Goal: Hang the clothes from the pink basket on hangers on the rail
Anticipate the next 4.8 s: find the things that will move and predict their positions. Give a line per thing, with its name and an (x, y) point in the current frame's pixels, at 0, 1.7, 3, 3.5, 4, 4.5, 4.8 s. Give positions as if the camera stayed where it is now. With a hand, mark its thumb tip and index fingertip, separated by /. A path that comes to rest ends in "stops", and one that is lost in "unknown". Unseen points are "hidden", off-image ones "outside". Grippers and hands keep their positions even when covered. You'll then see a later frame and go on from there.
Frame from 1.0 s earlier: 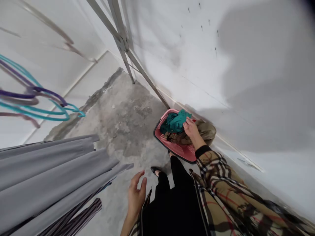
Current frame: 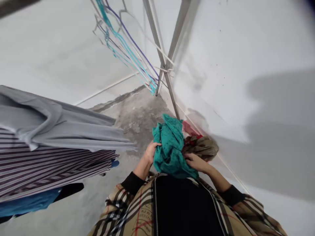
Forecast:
green button-up shirt: (170, 148) outside (68, 220) (87, 192) (89, 190) (92, 183) (87, 182)
right hand: (183, 162)/(185, 164) (77, 208)/(92, 202) (47, 204)/(58, 197) (80, 156)/(85, 160) (133, 156)/(136, 150) (125, 167)/(127, 152) (116, 167)/(120, 152)

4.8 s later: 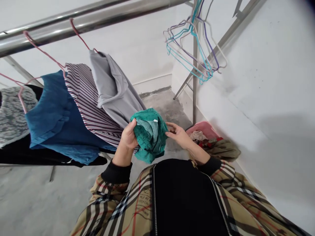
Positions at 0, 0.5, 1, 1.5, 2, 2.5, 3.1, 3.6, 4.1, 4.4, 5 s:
green button-up shirt: (150, 134) (164, 129) (175, 130) (171, 129) (176, 125) (157, 151) (152, 151) (151, 142) (146, 136) (152, 135) (155, 137)
white wire hanger: hidden hidden hidden hidden hidden (199, 53) (194, 44) (194, 100) (195, 127) (171, 134) (178, 129)
left hand: (135, 116)/(146, 118) (148, 126)/(148, 125) (143, 127)/(147, 120) (147, 113)/(146, 108) (158, 132)/(157, 134) (155, 141)/(153, 148) (148, 140)/(150, 146) (142, 129)/(143, 126) (140, 121)/(141, 116) (147, 124)/(148, 119) (153, 127)/(152, 121)
right hand: (166, 132)/(165, 125) (188, 111)/(189, 112) (206, 105)/(205, 106) (195, 115)/(193, 112) (203, 106)/(201, 105) (204, 79)/(203, 79) (206, 51)/(203, 54) (216, 109)/(210, 103) (248, 144)/(237, 138) (211, 141)/(200, 136) (212, 138)/(204, 135)

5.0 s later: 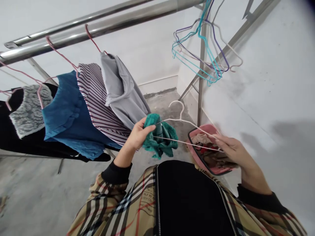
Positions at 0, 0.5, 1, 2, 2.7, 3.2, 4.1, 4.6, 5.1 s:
green button-up shirt: (158, 136) (158, 135) (160, 135) (167, 141) (167, 134) (169, 135) (177, 138) (179, 135) (180, 142)
white wire hanger: (181, 130) (174, 131) (172, 129) (161, 131) (158, 125) (165, 129) (186, 124) (183, 125) (179, 134)
left hand: (156, 127)/(156, 121) (157, 127)/(158, 121) (155, 127)/(155, 126) (143, 135)/(144, 134) (147, 133)/(146, 135) (154, 136)/(155, 137) (144, 128)/(141, 119) (150, 128)/(151, 122) (149, 131)/(151, 129)
right hand: (216, 141)/(207, 137) (207, 143)/(199, 137) (201, 138)/(194, 135) (196, 126)/(197, 128) (193, 130)/(192, 116) (185, 130)/(180, 127) (203, 128)/(201, 124) (202, 128)/(200, 125) (204, 131)/(203, 125)

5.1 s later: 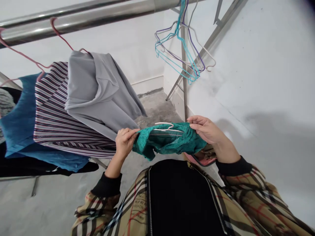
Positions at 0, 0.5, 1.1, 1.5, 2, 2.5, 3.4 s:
green button-up shirt: (168, 140) (164, 139) (164, 135) (166, 132) (174, 123) (155, 94) (137, 100)
white wire hanger: (167, 132) (156, 127) (161, 122) (165, 119) (174, 92) (145, 41) (123, 36)
light gray top on a pink hanger: (98, 92) (98, 92) (98, 92) (98, 92) (98, 92) (98, 92) (104, 106)
left hand: (137, 132)/(139, 130) (129, 131)/(131, 129) (134, 126)/(136, 125) (127, 121)/(129, 121) (147, 141)/(146, 138) (146, 148)/(144, 145) (109, 114)/(89, 103)
right hand: (190, 126)/(188, 120) (196, 119)/(189, 121) (191, 126)/(190, 129) (197, 124)/(193, 123) (211, 103)/(208, 101) (176, 55)/(173, 50) (145, 91)/(146, 74)

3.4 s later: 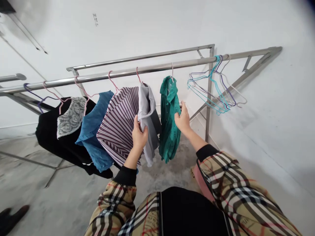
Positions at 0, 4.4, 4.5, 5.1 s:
green button-up shirt: (169, 119) (182, 107) stops
beige garment: hidden (206, 157) (200, 154) (183, 150)
light gray top on a pink hanger: (148, 119) (159, 110) stops
left hand: (147, 127)/(136, 115) (187, 139)/(185, 137) (188, 138)/(190, 138) (179, 135)/(178, 135)
right hand: (178, 113)/(182, 101) (203, 156)/(195, 150) (199, 151)/(192, 149) (190, 149)/(186, 143)

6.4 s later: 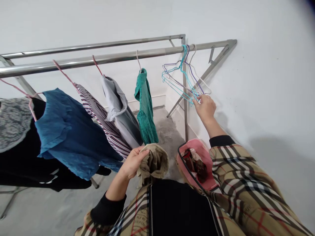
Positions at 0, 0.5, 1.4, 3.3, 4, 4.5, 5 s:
beige garment: (154, 163) (151, 163) (151, 154) (162, 155) (166, 152) (162, 149) (166, 153)
turquoise wire hanger: (182, 80) (180, 83) hidden (149, 143) (150, 139) (146, 136) (142, 139)
left hand: (153, 150)/(153, 152) (149, 150)/(150, 152) (147, 139)/(149, 139) (143, 148)/(144, 148) (145, 147)/(144, 146) (141, 140)/(140, 139) (141, 141)/(139, 139)
right hand: (195, 100)/(197, 99) (188, 91)/(186, 96) unknown

